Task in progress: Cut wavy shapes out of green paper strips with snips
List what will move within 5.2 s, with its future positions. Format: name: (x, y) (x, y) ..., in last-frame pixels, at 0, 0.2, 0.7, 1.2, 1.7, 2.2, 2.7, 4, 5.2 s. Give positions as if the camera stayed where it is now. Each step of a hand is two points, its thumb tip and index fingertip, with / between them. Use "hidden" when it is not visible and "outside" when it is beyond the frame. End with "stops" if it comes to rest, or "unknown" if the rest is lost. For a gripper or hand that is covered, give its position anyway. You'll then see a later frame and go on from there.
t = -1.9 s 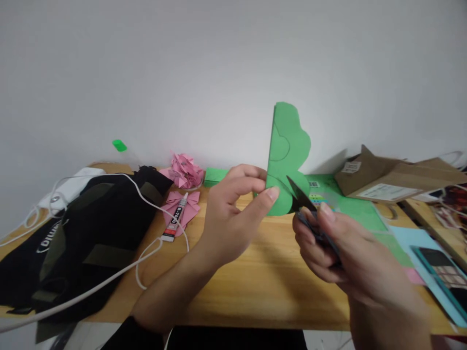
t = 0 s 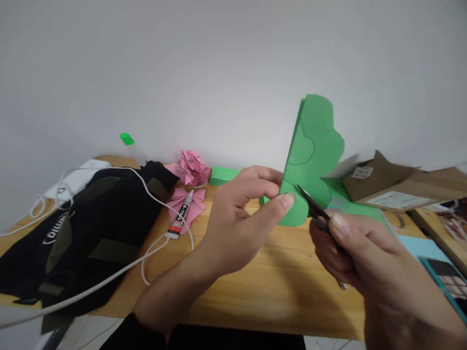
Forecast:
blue-handled thread snips: (321, 218) (321, 218) (320, 218) (321, 218) (321, 219) (326, 222) (326, 223) (322, 222) (287, 243)
green wavy paper strip with pencil lines: (310, 161) (310, 162) (309, 163) (308, 163) (307, 165) (322, 171) (324, 173) (323, 174) (279, 219)
left hand: (292, 195)/(295, 217) (293, 195)/(297, 217) (293, 195)/(291, 224) (293, 194)/(290, 222) (294, 196)/(293, 224) (301, 209)/(301, 232) (302, 211)/(301, 236) (297, 211)/(294, 235) (275, 239)/(269, 245)
right hand: (325, 212)/(341, 263) (327, 213)/(343, 263) (323, 216)/(341, 265) (325, 212)/(340, 265) (324, 213)/(341, 265) (336, 220)/(352, 272) (332, 218)/(351, 269) (324, 216)/(352, 266) (285, 235)/(302, 267)

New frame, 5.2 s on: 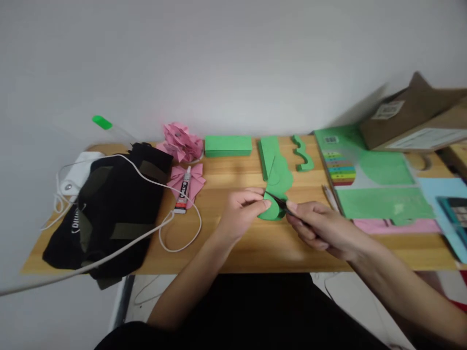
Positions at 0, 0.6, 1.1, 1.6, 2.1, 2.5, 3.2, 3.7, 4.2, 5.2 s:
blue-handled thread snips: (286, 207) (282, 238) (280, 236) (288, 247) (285, 232) (286, 230) (281, 228) (279, 227) (278, 231) (280, 232)
green wavy paper strip with pencil lines: (277, 185) (273, 218) (274, 217) (263, 214) (261, 206) (275, 209) (279, 208) (277, 210) (272, 210) (278, 210)
left hand: (274, 204)/(268, 211) (272, 232)/(267, 236) (269, 230)/(268, 238) (261, 224)/(261, 228) (258, 219)/(258, 222) (272, 224)/(273, 231) (272, 225)/(274, 234) (270, 225)/(270, 234) (269, 224)/(263, 235) (268, 227)/(269, 233)
right hand: (282, 201)/(301, 227) (279, 227)/(294, 253) (280, 226)/(291, 257) (286, 234)/(285, 267) (283, 226)/(290, 252) (280, 219)/(288, 245) (276, 217)/(296, 247) (273, 217)/(292, 246) (274, 225)/(280, 245) (282, 229)/(279, 248)

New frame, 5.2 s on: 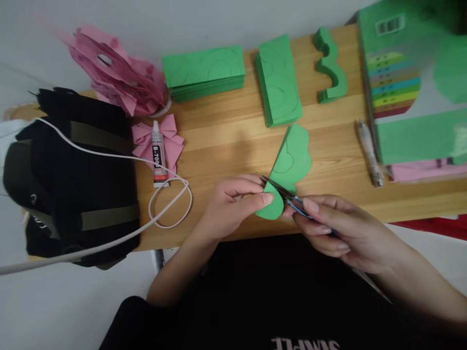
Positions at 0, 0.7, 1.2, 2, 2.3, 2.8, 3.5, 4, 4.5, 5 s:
blue-handled thread snips: (295, 203) (295, 202) (292, 194) (298, 180) (324, 174) outside outside outside (437, 105) (342, 132)
green wavy paper strip with pencil lines: (289, 168) (290, 170) (286, 169) (271, 167) (268, 171) (266, 165) (266, 165) (266, 165) (266, 165) (265, 173)
small rounded green paper offcut: hidden hidden hidden (269, 194) (296, 187) outside outside hidden hidden hidden
green plastic-wrapped pack of coloured paper: (420, 86) (420, 86) (420, 86) (420, 86) (420, 86) (436, 96) outside outside (440, 93) (440, 93)
left hand: (276, 196)/(279, 207) (284, 197)/(281, 207) (277, 193)/(273, 199) (273, 188)/(270, 190) (268, 192)/(269, 187) (408, 181)/(407, 176) unknown
right hand: (299, 201)/(293, 224) (301, 199)/(292, 222) (293, 192)/(287, 212) (282, 190)/(283, 197) (303, 188)/(312, 195) outside outside outside unknown

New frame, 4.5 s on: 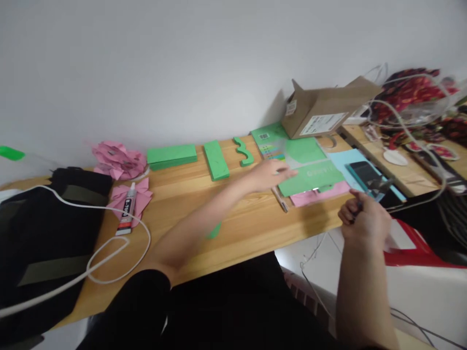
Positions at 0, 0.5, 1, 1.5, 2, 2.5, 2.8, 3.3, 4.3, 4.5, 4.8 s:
blue-handled thread snips: (288, 164) (247, 179) (236, 182) (227, 175) (229, 171) (227, 175) (223, 176) (229, 184) (230, 188) stops
green wavy paper strip with pencil lines: (214, 231) (214, 214) (214, 214) (214, 214) (215, 211) (200, 197) (198, 194) (209, 200) (214, 203) stops
left hand: (292, 177)/(289, 176) (210, 234)/(209, 224) (210, 238)/(211, 229) (213, 226)/(211, 218) (215, 219)/(215, 208) (203, 195)/(201, 199) (199, 194)/(197, 195) (203, 209)/(202, 208) (212, 207)/(212, 208) stops

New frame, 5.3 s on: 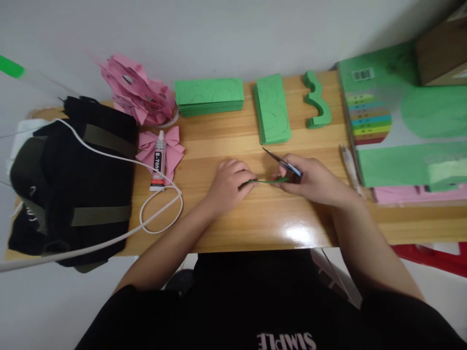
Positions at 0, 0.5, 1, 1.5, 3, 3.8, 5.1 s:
blue-handled thread snips: (285, 164) (298, 157) (321, 146) (326, 143) (345, 137) (394, 131) (343, 177)
green wavy paper strip with pencil lines: (263, 181) (263, 179) (260, 158) (266, 158) (270, 160) (289, 150) (301, 155)
left hand: (257, 181)/(256, 182) (258, 185)/(252, 191) (267, 179)/(252, 187) (272, 179)/(258, 186) (270, 178)/(258, 184) (256, 182)/(248, 186) (260, 193)/(247, 197)
right hand: (277, 183)/(285, 179) (277, 184)/(293, 173) (286, 176)/(304, 167) (293, 162)/(308, 166) (306, 158)/(324, 162) (330, 146)/(351, 155) (293, 171)/(300, 185)

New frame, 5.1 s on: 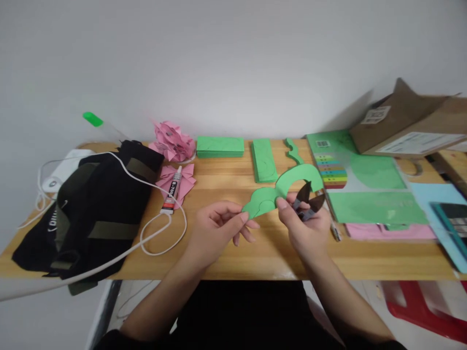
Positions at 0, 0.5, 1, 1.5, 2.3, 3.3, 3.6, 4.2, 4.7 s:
blue-handled thread snips: (306, 206) (309, 189) (320, 194) (328, 196) (328, 187) (325, 189) (326, 190) (333, 196) (315, 189)
green wavy paper strip with pencil lines: (279, 190) (279, 188) (283, 185) (292, 185) (294, 182) (293, 184) (293, 184) (298, 184) (289, 171)
left hand: (253, 213)/(244, 217) (242, 204)/(249, 218) (271, 200)/(274, 209) (278, 199)/(283, 207) (282, 194)/(279, 194) (279, 202)/(262, 182) (284, 198)/(279, 204) (286, 195)/(279, 204) (269, 183)/(269, 197)
right hand: (275, 200)/(282, 212) (276, 192)/(289, 208) (280, 192)/(293, 215) (287, 191)/(301, 212) (287, 186)/(306, 206) (289, 188)/(302, 208) (289, 189)/(298, 210) (292, 192)/(299, 210) (321, 187)/(289, 201)

